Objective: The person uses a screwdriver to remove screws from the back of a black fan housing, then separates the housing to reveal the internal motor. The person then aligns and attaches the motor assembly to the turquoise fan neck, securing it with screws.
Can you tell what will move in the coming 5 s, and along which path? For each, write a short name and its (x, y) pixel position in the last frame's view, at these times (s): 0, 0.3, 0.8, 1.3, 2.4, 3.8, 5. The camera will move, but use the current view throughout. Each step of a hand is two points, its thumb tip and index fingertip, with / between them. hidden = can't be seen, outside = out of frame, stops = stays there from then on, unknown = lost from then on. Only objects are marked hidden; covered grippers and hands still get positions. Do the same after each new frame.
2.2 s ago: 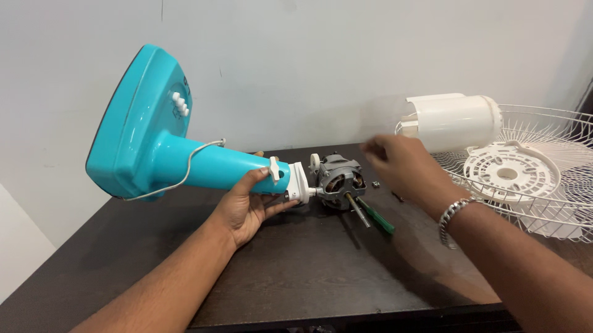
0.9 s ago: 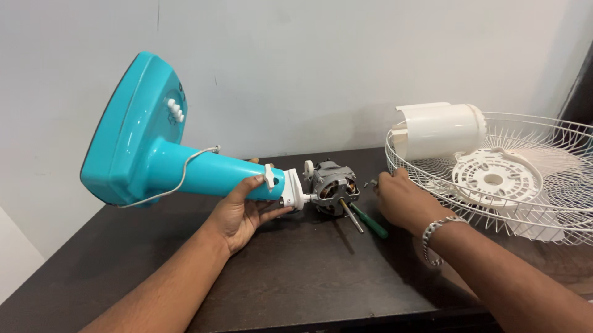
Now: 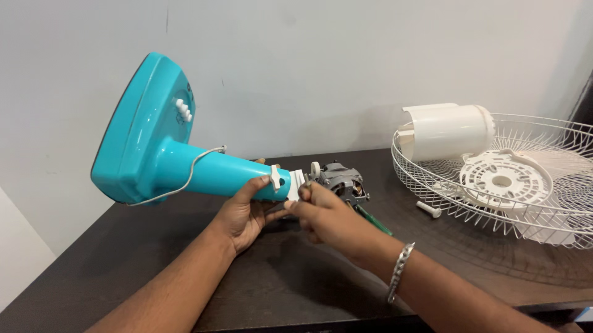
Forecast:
metal screw: hidden hidden (276, 230) hidden (303, 159) hidden (362, 198)
right hand: (290, 199)/(303, 205) (300, 198)/(299, 217) (280, 239)/(270, 229) (287, 181)/(290, 203) (308, 147)/(320, 176) (370, 178)/(379, 190) (372, 197)/(395, 221)

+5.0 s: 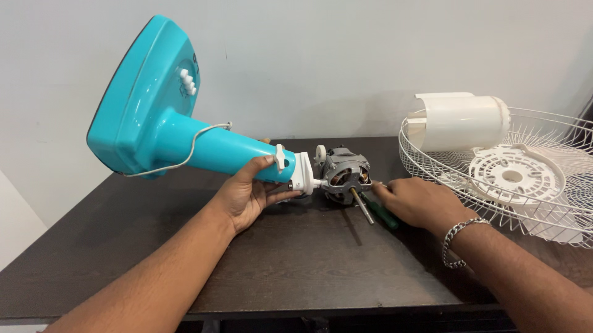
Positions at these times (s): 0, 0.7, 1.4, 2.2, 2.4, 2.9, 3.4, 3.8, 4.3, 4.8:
metal screw: (368, 186) (376, 185) (374, 186) (380, 187) hidden hidden hidden (380, 145) (290, 160) (288, 164)
right hand: (379, 186)/(400, 212) (376, 189)/(397, 209) (374, 188)/(398, 213) (373, 191)/(401, 217) (375, 183)/(400, 213) (375, 182)/(401, 212) (376, 188)/(402, 210) (389, 147)/(390, 161) (298, 165)/(301, 158) (297, 163)/(291, 161)

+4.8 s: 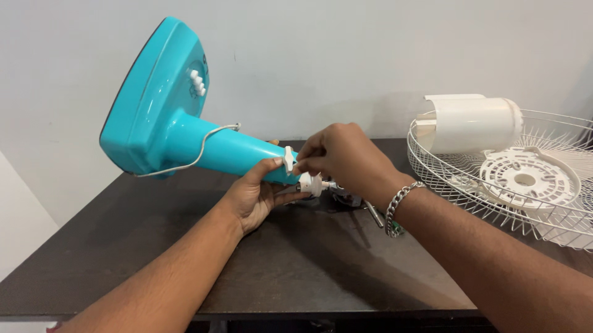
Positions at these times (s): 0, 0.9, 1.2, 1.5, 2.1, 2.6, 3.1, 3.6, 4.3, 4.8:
grey fan motor with white bracket: (345, 195) (345, 195) (345, 195) (345, 195) (345, 195) (370, 165) (370, 166) (349, 189) stops
right hand: (305, 165)/(299, 162) (296, 163)/(297, 164) (297, 158)/(301, 160) (296, 160)/(295, 159) (297, 160)/(293, 164) (296, 162)/(302, 162) (299, 163)/(303, 164) (298, 162)/(301, 150) (290, 173)/(293, 153) (297, 166)/(297, 154)

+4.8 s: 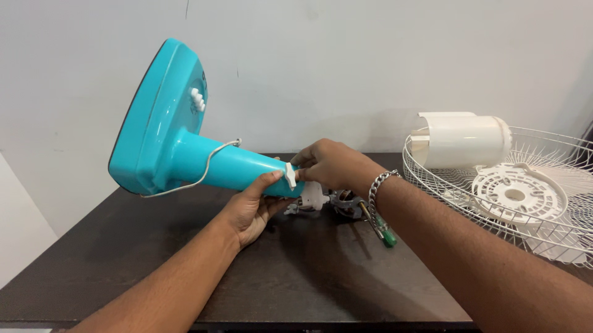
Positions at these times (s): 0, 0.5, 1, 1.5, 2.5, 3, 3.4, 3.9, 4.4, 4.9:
green screwdriver: (385, 232) (385, 232) (385, 232) (385, 232) (394, 164) (335, 164) (329, 161) (330, 157) (310, 149) (302, 162)
left hand: (278, 172)/(283, 171) (269, 161)/(280, 173) (272, 165)/(280, 174) (274, 169)/(279, 172) (272, 170)/(277, 173) (276, 169)/(283, 173) stops
right hand: (296, 178)/(297, 166) (299, 182)/(295, 165) (300, 183)/(296, 168) (360, 162)/(365, 163) (403, 166)/(412, 184) (321, 169)/(328, 166) (321, 169)/(330, 168) (314, 160)/(333, 161) (300, 152)/(303, 129) (307, 158)/(286, 116)

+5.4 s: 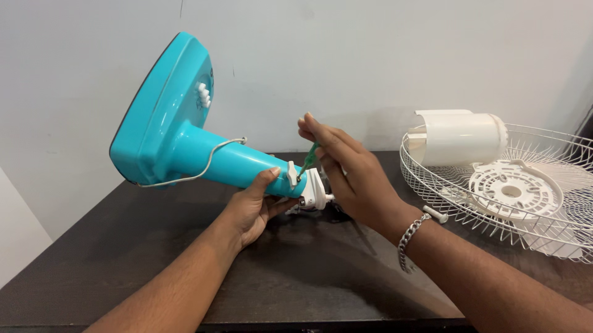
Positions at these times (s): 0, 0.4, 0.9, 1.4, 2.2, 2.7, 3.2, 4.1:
right hand: (322, 158)/(308, 122) (320, 156)/(307, 125) (318, 159)/(307, 132) (320, 154)/(308, 128) (320, 160)/(305, 129) (310, 164)/(297, 136) (309, 163)/(300, 140) (304, 168)/(297, 132)

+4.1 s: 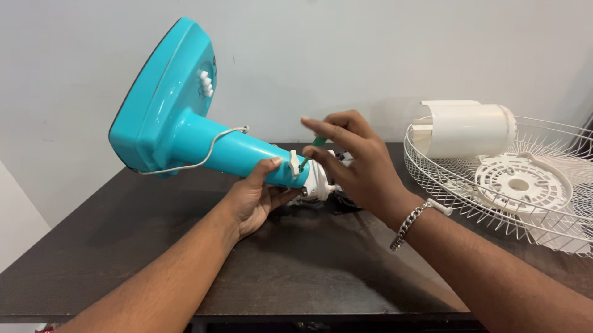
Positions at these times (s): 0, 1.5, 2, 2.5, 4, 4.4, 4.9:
turquoise fan base with neck: (187, 126) (186, 127) (184, 130) (183, 129) (187, 127) (182, 124) (168, 139)
green screwdriver: (316, 145) (378, 113) (424, 196) (411, 216) stops
left hand: (279, 159)/(287, 162) (278, 160)/(286, 160) (277, 160)/(282, 161) (276, 161)/(283, 161) (260, 156)/(284, 157) (269, 152)/(279, 160) (261, 149)/(273, 155)
right hand: (307, 159)/(301, 121) (361, 115)/(378, 112) (409, 203)/(421, 204) (349, 182)/(344, 160) (310, 173)/(279, 149) (320, 212)/(311, 160) (307, 202)/(314, 153)

